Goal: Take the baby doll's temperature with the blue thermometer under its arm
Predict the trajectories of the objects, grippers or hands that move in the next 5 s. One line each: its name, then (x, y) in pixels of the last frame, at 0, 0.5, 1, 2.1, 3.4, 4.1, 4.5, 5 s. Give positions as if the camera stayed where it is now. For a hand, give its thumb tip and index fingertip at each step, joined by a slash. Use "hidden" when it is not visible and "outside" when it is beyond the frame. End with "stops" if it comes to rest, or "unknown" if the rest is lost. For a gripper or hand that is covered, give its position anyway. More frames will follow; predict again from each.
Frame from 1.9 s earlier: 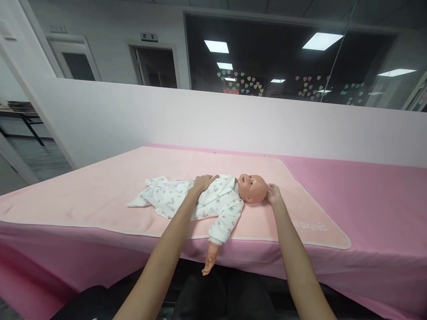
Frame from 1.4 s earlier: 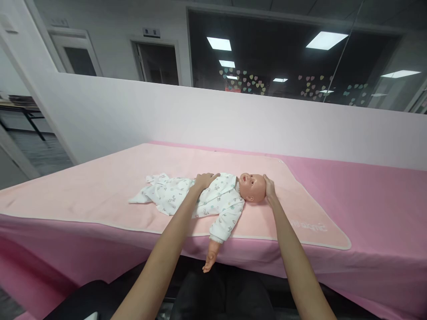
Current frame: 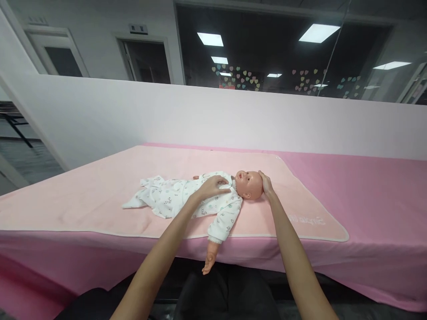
blue-capped thermometer: hidden hidden hidden (217, 178) (260, 211) stops

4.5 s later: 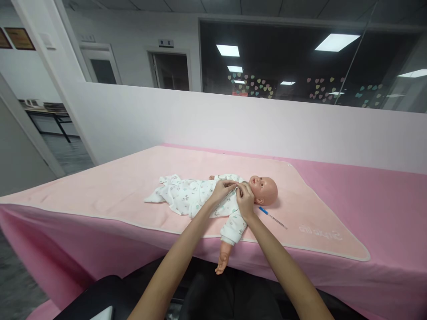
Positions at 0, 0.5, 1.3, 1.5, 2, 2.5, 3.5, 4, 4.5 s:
left hand: (238, 185)/(239, 184) (239, 187)/(240, 185) (236, 187)/(239, 187) (236, 186)/(238, 187) (235, 185)/(235, 183) (233, 186)/(234, 183) (227, 193)/(232, 189) stops
right hand: (240, 188)/(235, 184) (240, 188)/(236, 185) (240, 188)/(236, 186) (240, 189)/(237, 189) (237, 189)/(234, 187) (238, 187)/(236, 185) (238, 188)/(236, 185) (239, 188)/(235, 185) (234, 190)/(229, 192)

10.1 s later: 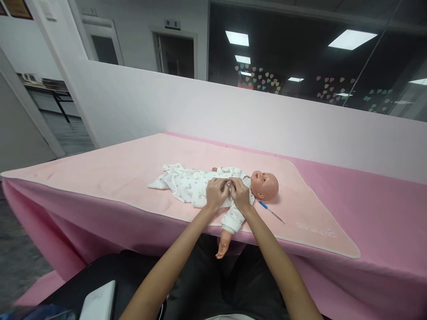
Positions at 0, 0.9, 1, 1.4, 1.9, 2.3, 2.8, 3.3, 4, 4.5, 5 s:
left hand: (226, 184)/(230, 183) (225, 184)/(228, 180) (225, 184)/(227, 180) (226, 185)/(224, 181) (226, 184)/(226, 182) (230, 185)/(231, 185) (212, 187)/(217, 183) (210, 186)/(216, 183) (206, 186)/(214, 184) (214, 190)/(217, 185) (215, 190)/(217, 183)
right hand: (232, 183)/(227, 180) (233, 183)/(229, 184) (233, 183)/(229, 184) (232, 184)/(228, 185) (233, 184)/(228, 185) (235, 183)/(230, 184) (235, 185)/(228, 186) (228, 186)/(228, 186) (215, 189)/(212, 190) (218, 186)/(215, 187) (219, 186)/(215, 187)

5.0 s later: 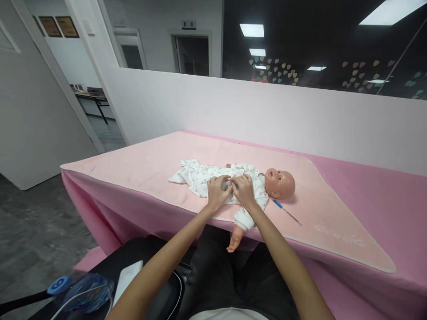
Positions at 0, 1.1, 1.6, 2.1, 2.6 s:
left hand: (229, 186)/(231, 179) (227, 186)/(230, 179) (225, 187)/(227, 179) (215, 185)/(220, 185) (230, 183)/(231, 183)

